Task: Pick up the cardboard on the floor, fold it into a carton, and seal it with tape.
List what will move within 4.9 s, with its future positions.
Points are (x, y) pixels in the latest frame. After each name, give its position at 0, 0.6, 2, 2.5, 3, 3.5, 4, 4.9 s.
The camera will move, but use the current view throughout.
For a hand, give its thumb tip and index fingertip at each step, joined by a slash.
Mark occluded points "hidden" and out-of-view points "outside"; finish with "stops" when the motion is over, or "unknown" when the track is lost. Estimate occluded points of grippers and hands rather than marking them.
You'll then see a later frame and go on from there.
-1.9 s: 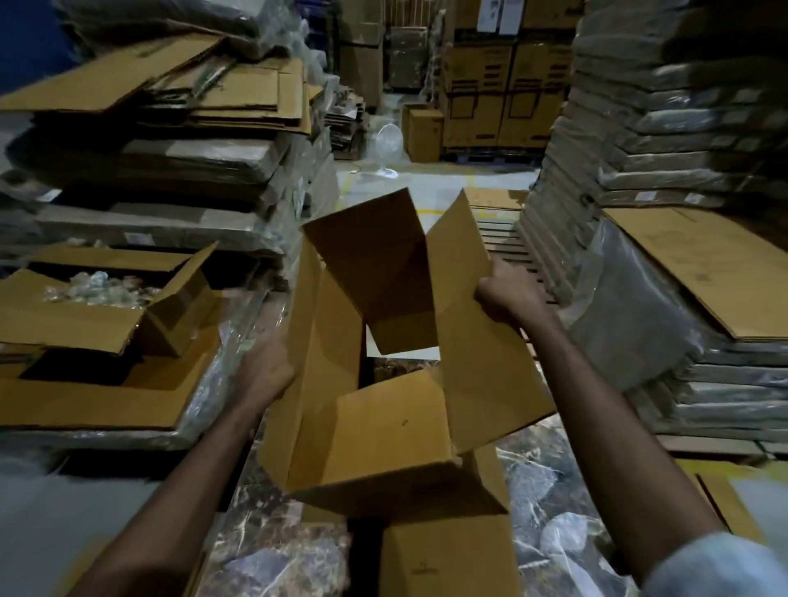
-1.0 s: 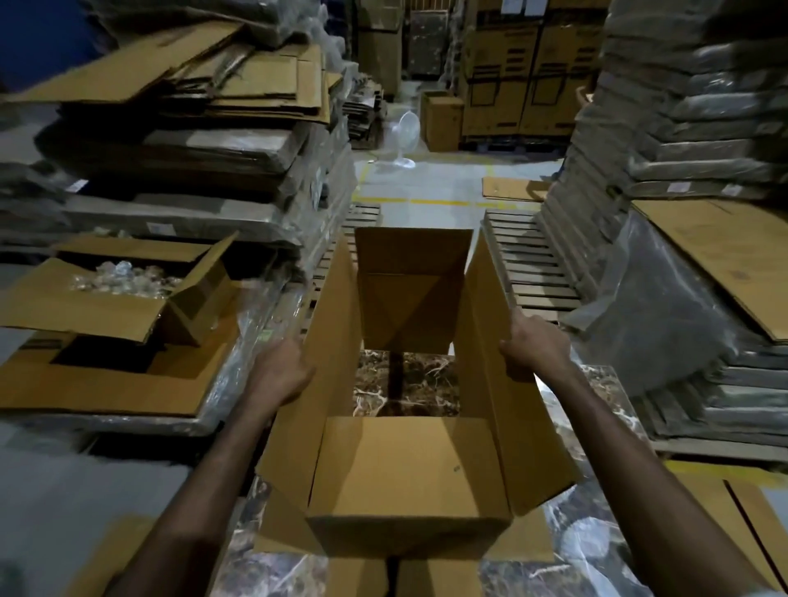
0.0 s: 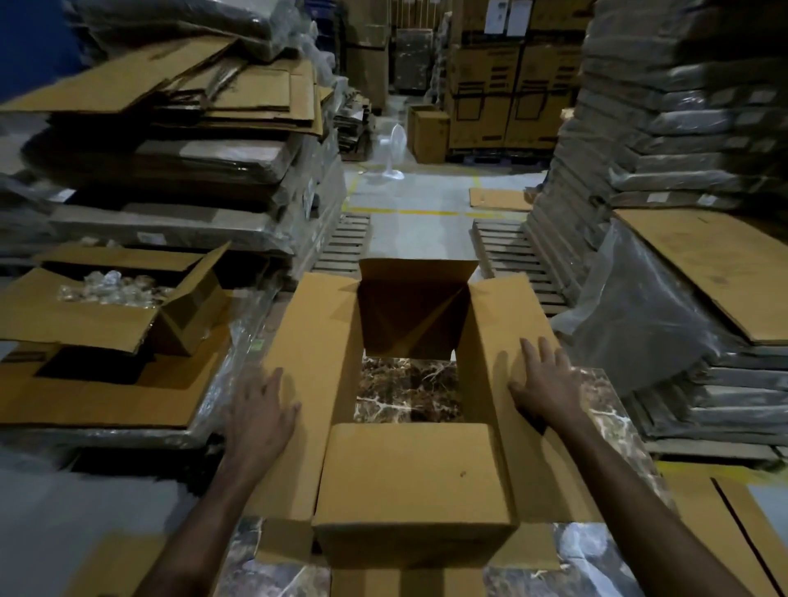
brown cardboard carton: (410, 412) (412, 421) (430, 418) (412, 414) (415, 415) (415, 432) (413, 438) (415, 432)
roll of brown packing tape: hidden hidden hidden (664, 547) (664, 547) (664, 547) (664, 547) (704, 553)
left hand: (297, 401)/(275, 370) (332, 399)/(305, 378) (409, 426)/(391, 390) (407, 431)/(387, 390) (418, 446)/(387, 393) (417, 471)/(390, 413) (425, 466)/(400, 418) (720, 537)/(678, 527)
right hand: (509, 382)/(526, 339) (427, 291)/(436, 271) (526, 314)/(505, 319) (424, 402)/(448, 370) (422, 417)/(449, 376) (423, 441)/(456, 394) (439, 443)/(468, 403) (701, 587)/(712, 591)

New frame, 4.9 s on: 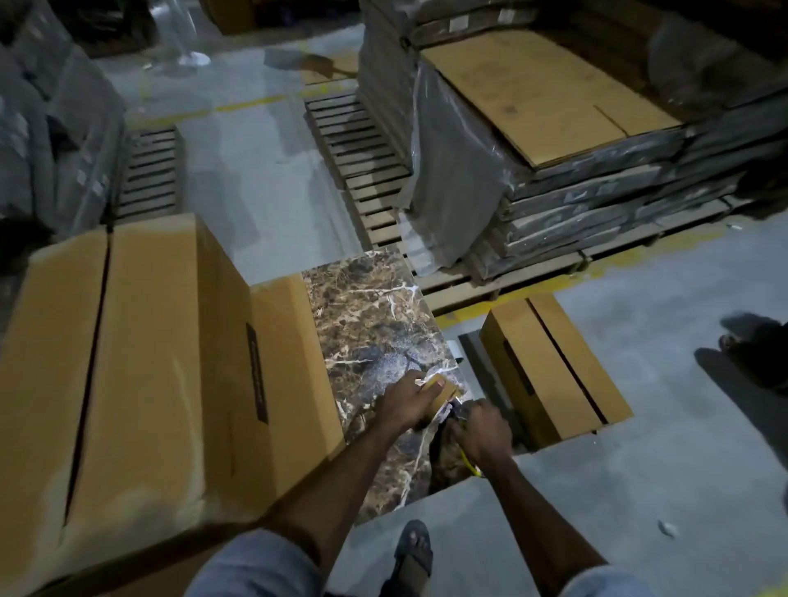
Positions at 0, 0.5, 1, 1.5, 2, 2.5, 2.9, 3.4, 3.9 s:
roll of brown packing tape: (437, 398) (430, 414) (350, 451) (229, 485) (194, 516) (138, 540) (35, 571) outside outside
yellow-handled scissors: (467, 431) (470, 441) (411, 437) (319, 432) (359, 441) (356, 456) (347, 475) stops
left hand: (445, 380)/(427, 380) (428, 398)/(414, 414) (352, 405)/(353, 405) (215, 423)/(227, 444) (180, 447)/(194, 444) (132, 473)/(146, 472) (58, 477)/(65, 495) outside (0, 450)/(23, 434)
right hand: (450, 419)/(464, 416) (452, 418)/(451, 411) (381, 422)/(375, 408) (270, 433)/(275, 416) (344, 407)/(353, 416) (337, 409)/(351, 395) (29, 504)/(46, 446) outside (42, 394)/(47, 394)

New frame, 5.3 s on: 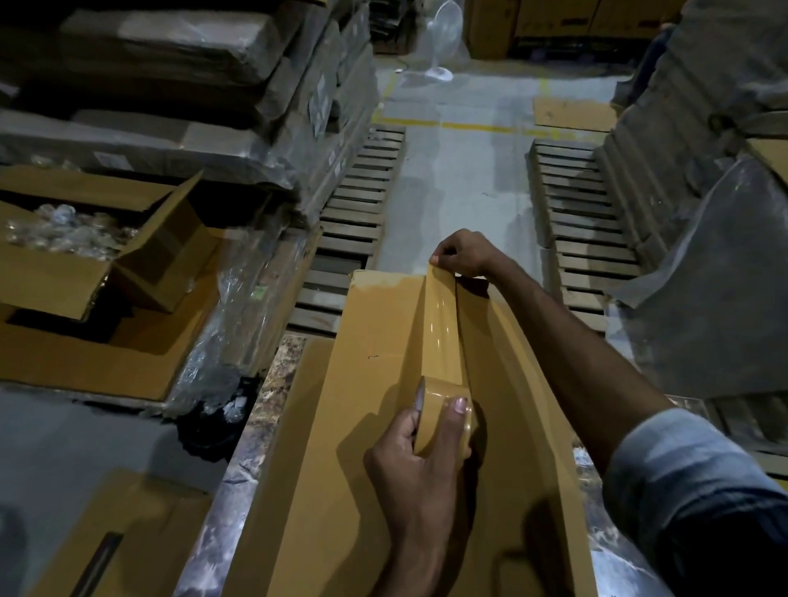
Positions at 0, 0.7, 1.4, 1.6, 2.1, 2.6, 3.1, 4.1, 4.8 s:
roll of brown packing tape: (443, 418) (444, 406) (440, 406) (438, 403) (434, 403) (431, 450) outside outside outside
left hand: (460, 404)/(453, 405) (460, 393)/(455, 391) (456, 390)/(455, 395) (452, 384)/(451, 386) (444, 375)/(452, 382) (441, 410)/(448, 443) (398, 562)/(415, 577) outside outside
right hand: (434, 257)/(434, 259) (432, 262)/(430, 265) (436, 301)/(430, 294) (439, 298)/(446, 294) (427, 270)/(418, 283) (431, 302)/(418, 277) (419, 317)/(412, 283) (378, 468)/(375, 405) (380, 466)/(376, 406)

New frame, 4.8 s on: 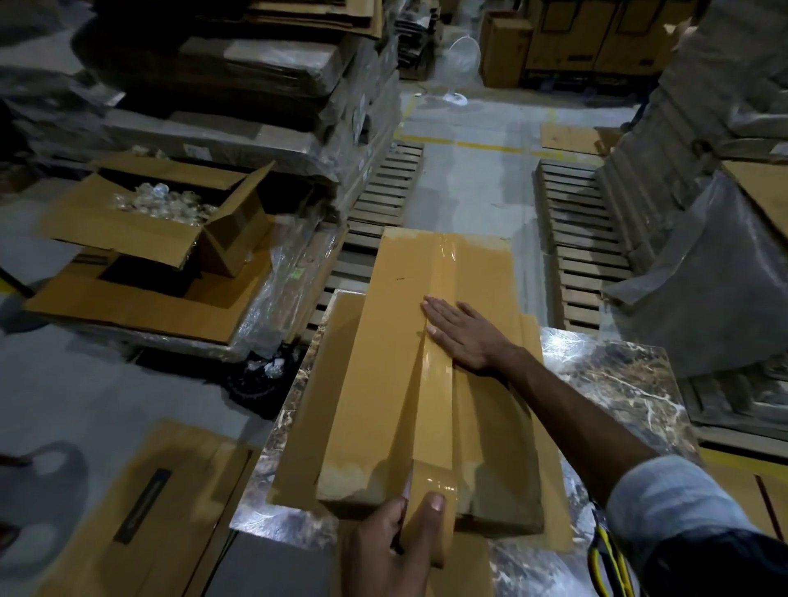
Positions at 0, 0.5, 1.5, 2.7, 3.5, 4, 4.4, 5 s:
roll of brown packing tape: (430, 511) (429, 576) (410, 593) (415, 577) (411, 582) (406, 592) (411, 579) (411, 591)
left hand: (439, 498)/(439, 512) (432, 539)/(442, 583) (411, 539)/(425, 529) (418, 528)/(428, 524) (411, 533)/(425, 542) (414, 556)/outside (410, 540)/(427, 596) (411, 552)/outside
right hand: (432, 326)/(426, 299) (429, 334)/(425, 303) (423, 394)/(421, 351) (414, 468)/(411, 414) (460, 570)/(408, 490) (438, 549)/(410, 490) (422, 528)/(409, 502) (433, 539)/(407, 503)

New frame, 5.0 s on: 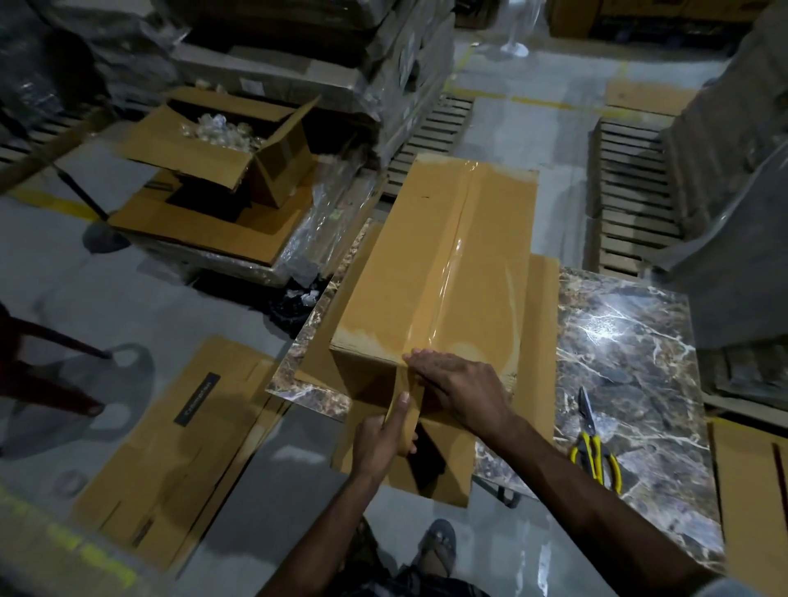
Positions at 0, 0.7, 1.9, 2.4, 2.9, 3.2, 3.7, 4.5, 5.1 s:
roll of brown packing tape: (403, 425) (390, 431) (407, 428) (406, 431) (402, 430) (402, 432) (399, 433) (397, 432) (382, 453)
yellow-handled scissors: (592, 446) (592, 446) (588, 444) (607, 445) (563, 489) (513, 435) (488, 421) (476, 416) (477, 422)
left hand: (406, 395)/(418, 437) (403, 405)/(388, 406) (412, 406)/(414, 414) (414, 394)/(414, 409) (414, 392)/(412, 412) (412, 403)/(411, 413) (410, 402)/(411, 410) (409, 404)/(406, 408) (396, 410)/(397, 431)
right hand: (422, 378)/(405, 354) (405, 367)/(413, 356) (593, 446)/(599, 467) (595, 458)/(610, 495) (565, 531)/(581, 505) (501, 463)/(512, 447) (472, 442)/(482, 433) (464, 431)/(474, 427) (466, 439)/(480, 434)

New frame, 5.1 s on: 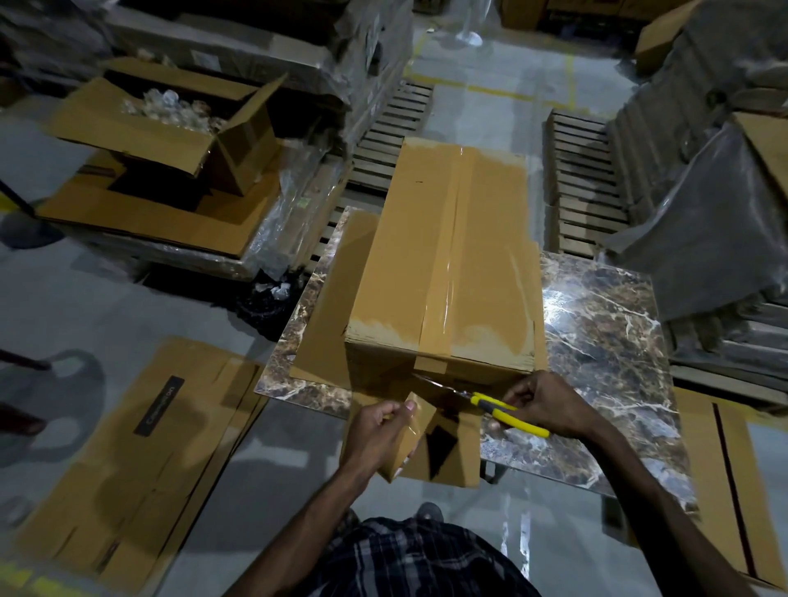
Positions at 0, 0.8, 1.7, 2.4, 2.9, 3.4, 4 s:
roll of brown packing tape: (401, 446) (409, 463) (408, 461) (404, 469) (402, 471) (399, 470) (392, 447)
yellow-handled scissors: (492, 406) (578, 444) stops
left hand: (412, 401)/(414, 422) (418, 436)/(421, 438) (413, 430)/(420, 433) (415, 438)/(419, 443) (415, 437)/(416, 442) (410, 438)/(412, 441) (411, 402)/(407, 417)
right hand: (490, 424)/(499, 418) (580, 464)/(589, 460) (439, 356)/(451, 345) (423, 356)/(441, 344) (408, 376)/(416, 332) (419, 356)/(419, 331) (412, 400)/(413, 381)

